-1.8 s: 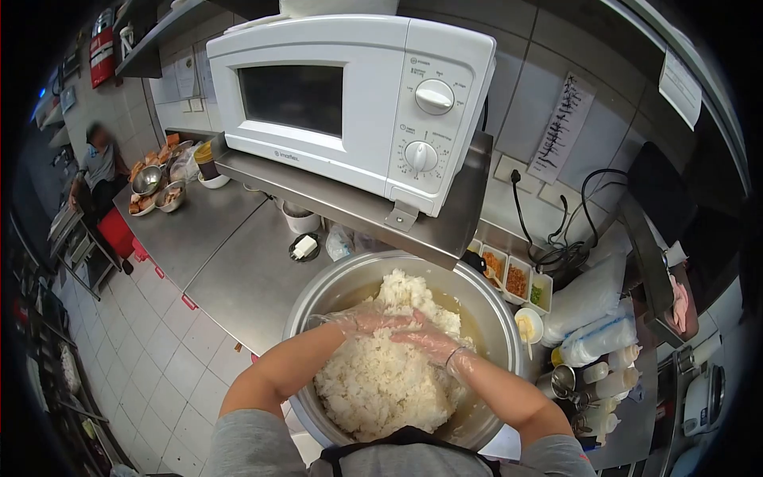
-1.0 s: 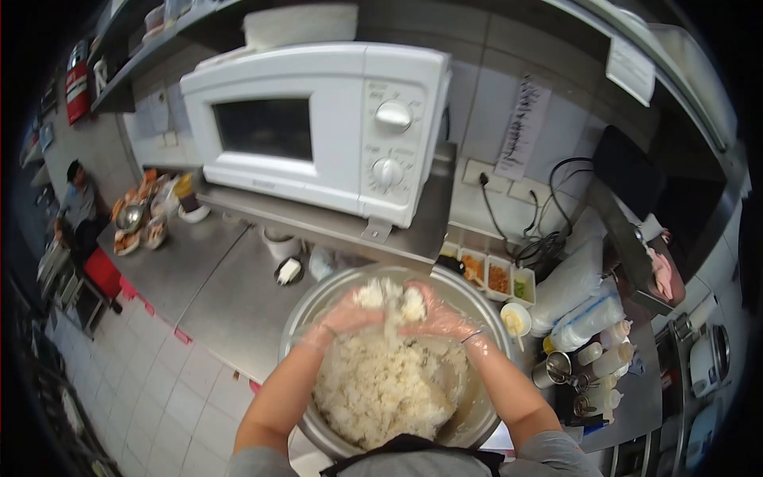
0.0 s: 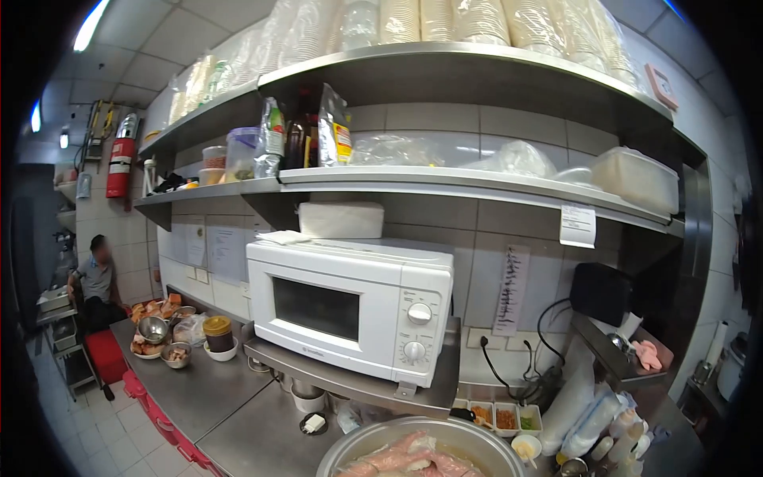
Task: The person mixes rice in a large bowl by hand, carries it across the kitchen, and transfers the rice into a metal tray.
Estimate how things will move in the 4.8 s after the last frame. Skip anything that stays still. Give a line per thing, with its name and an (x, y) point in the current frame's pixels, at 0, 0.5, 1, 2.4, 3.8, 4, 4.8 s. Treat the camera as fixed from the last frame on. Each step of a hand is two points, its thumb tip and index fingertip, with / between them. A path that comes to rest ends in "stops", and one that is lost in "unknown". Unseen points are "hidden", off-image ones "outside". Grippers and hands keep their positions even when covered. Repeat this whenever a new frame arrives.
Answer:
cooked white rice: (411, 463) (425, 458) (411, 452) (416, 448) outside outside outside
right hand: (402, 464)/(406, 445) (400, 469)/(407, 440) (389, 468)/(396, 432) outside/(404, 436) outside/(432, 461) outside/(434, 459) outside

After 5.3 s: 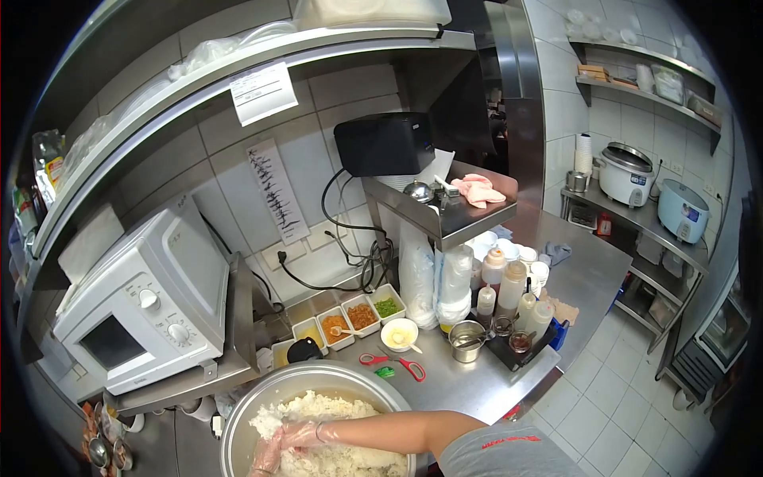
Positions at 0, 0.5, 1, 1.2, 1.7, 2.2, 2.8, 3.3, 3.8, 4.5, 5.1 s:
cooked white rice: (328, 444) (327, 442) (329, 460) (323, 461) (318, 460) (317, 462) (320, 458) (310, 466) (312, 463) (319, 455) (322, 457)
left hand: (275, 429)/(272, 423) (265, 425)/(267, 423) (295, 441)/(280, 427) outside/(262, 448) (317, 476)/(269, 442) (285, 458)/(272, 446) (299, 469)/(275, 448) (309, 468)/(258, 434) (300, 454)/(277, 434) (245, 421)/(254, 427) (285, 450)/(255, 431)
right hand: (275, 447)/(282, 447) (270, 441)/(271, 430) (302, 423)/(291, 400) (319, 428)/(316, 399) (292, 467)/(288, 450) (279, 443)/(268, 429) (377, 454)/(365, 435) (286, 446)/(276, 433) (270, 440)/(266, 447) (274, 446)/(275, 454) (292, 415)/(292, 394)

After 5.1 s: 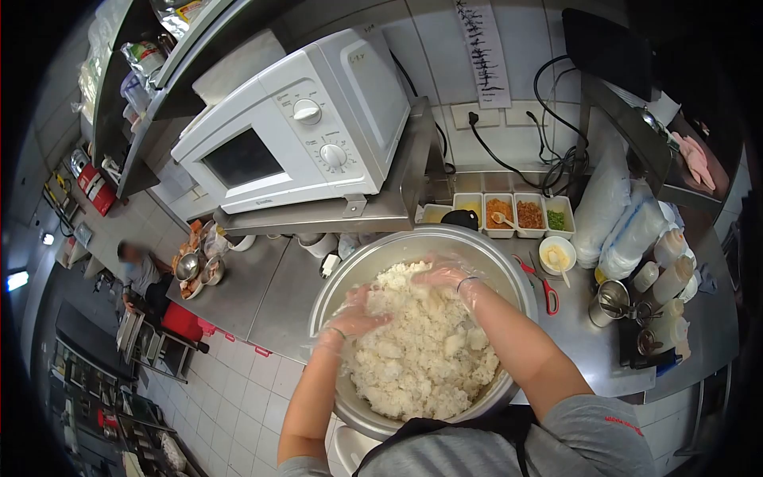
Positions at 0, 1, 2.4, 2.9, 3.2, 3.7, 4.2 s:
left hand: (390, 319)/(369, 285) (391, 300)/(379, 278) (432, 408)/(393, 353) (417, 382)/(401, 337) (377, 326)/(380, 314) (396, 327)/(378, 293) (390, 326)/(387, 310)
right hand: (417, 285)/(427, 263) (380, 279)/(397, 282) (463, 346)/(437, 356) (396, 362)/(398, 366) (387, 314)/(388, 319) (395, 294)/(408, 285) (393, 304)/(391, 303)

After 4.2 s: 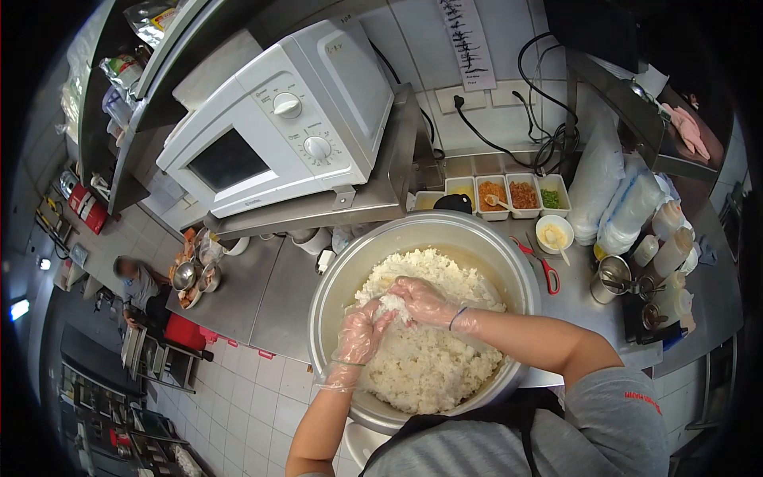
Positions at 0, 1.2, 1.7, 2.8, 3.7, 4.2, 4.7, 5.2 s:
cooked white rice: (427, 334) (423, 334) (427, 328) (425, 331) (423, 333) (420, 336) (407, 332) (405, 329)
left hand: (390, 318)/(386, 302) (368, 291)/(359, 274) (410, 312)/(401, 290) (389, 352)/(361, 312) (389, 311)/(383, 284) (386, 292)/(372, 269) (359, 293)/(352, 271) (356, 290)/(350, 271)
right hand: (391, 295)/(389, 294) (383, 288)/(391, 283) (422, 316)/(409, 277) (424, 279)/(443, 267) (420, 305)/(402, 295) (416, 276)/(413, 274) (491, 351)/(488, 342) (486, 374)/(482, 366)

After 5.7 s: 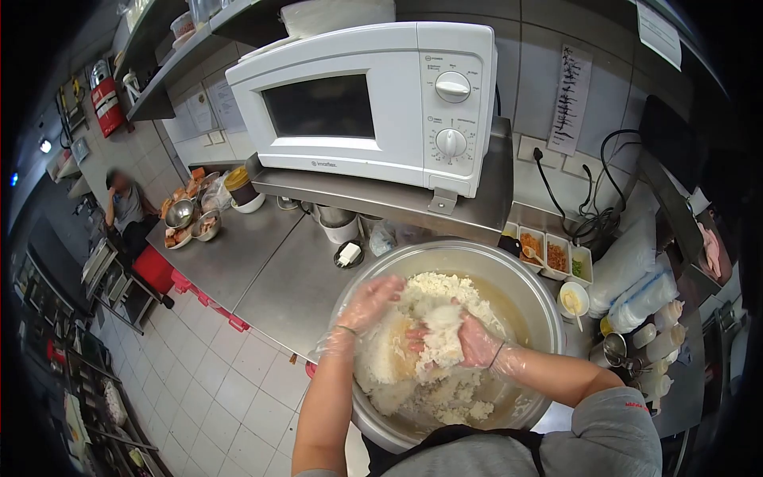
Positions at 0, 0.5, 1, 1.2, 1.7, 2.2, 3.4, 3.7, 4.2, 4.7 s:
cooked white rice: (423, 348) (435, 350) (437, 357) (439, 354) (438, 354) (440, 352) (447, 359) (436, 349) (445, 350) (452, 355)
left hand: (395, 280)/(400, 282) (389, 283)/(392, 289) (427, 296)/(406, 282) (446, 314)/(412, 285) (433, 302)/(415, 297) (404, 289)/(406, 285) (433, 306)/(431, 287) (472, 326)/(464, 281) (433, 282)/(423, 292) (405, 294)/(392, 273)
right hand: (449, 307)/(414, 321) (392, 375)/(377, 318) (427, 327)/(419, 296) (412, 334)/(410, 313) (410, 322)/(416, 304) (417, 314)/(420, 292) (414, 332)/(411, 314) (443, 278)/(430, 275) (422, 306)/(409, 319) (455, 316)/(442, 300)

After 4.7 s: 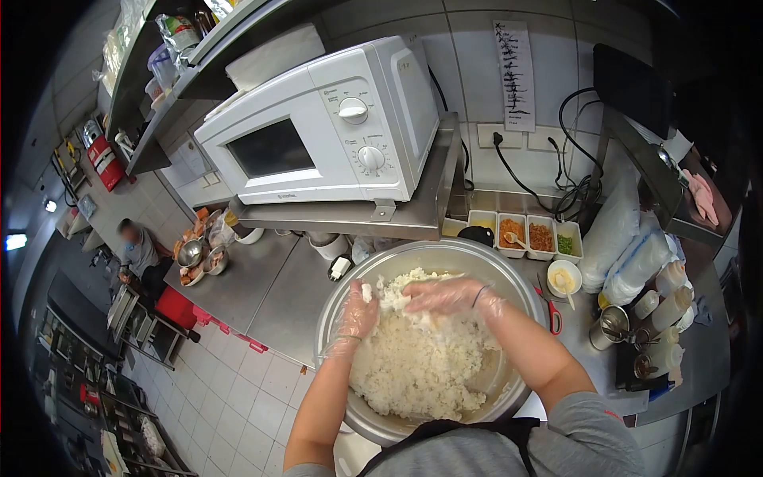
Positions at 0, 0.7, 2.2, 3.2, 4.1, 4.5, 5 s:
left hand: (377, 297)/(364, 280) (408, 338)/(402, 282) (398, 370)/(379, 311) (383, 335)/(364, 320) (414, 347)/(392, 307) (398, 323)/(392, 315) (411, 294)/(399, 271)
right hand: (407, 311)/(403, 298) (403, 340)/(403, 288) (414, 370)/(408, 316) (412, 314)/(403, 287) (401, 343)/(408, 324) (405, 307)/(407, 275) (435, 294)/(434, 256)

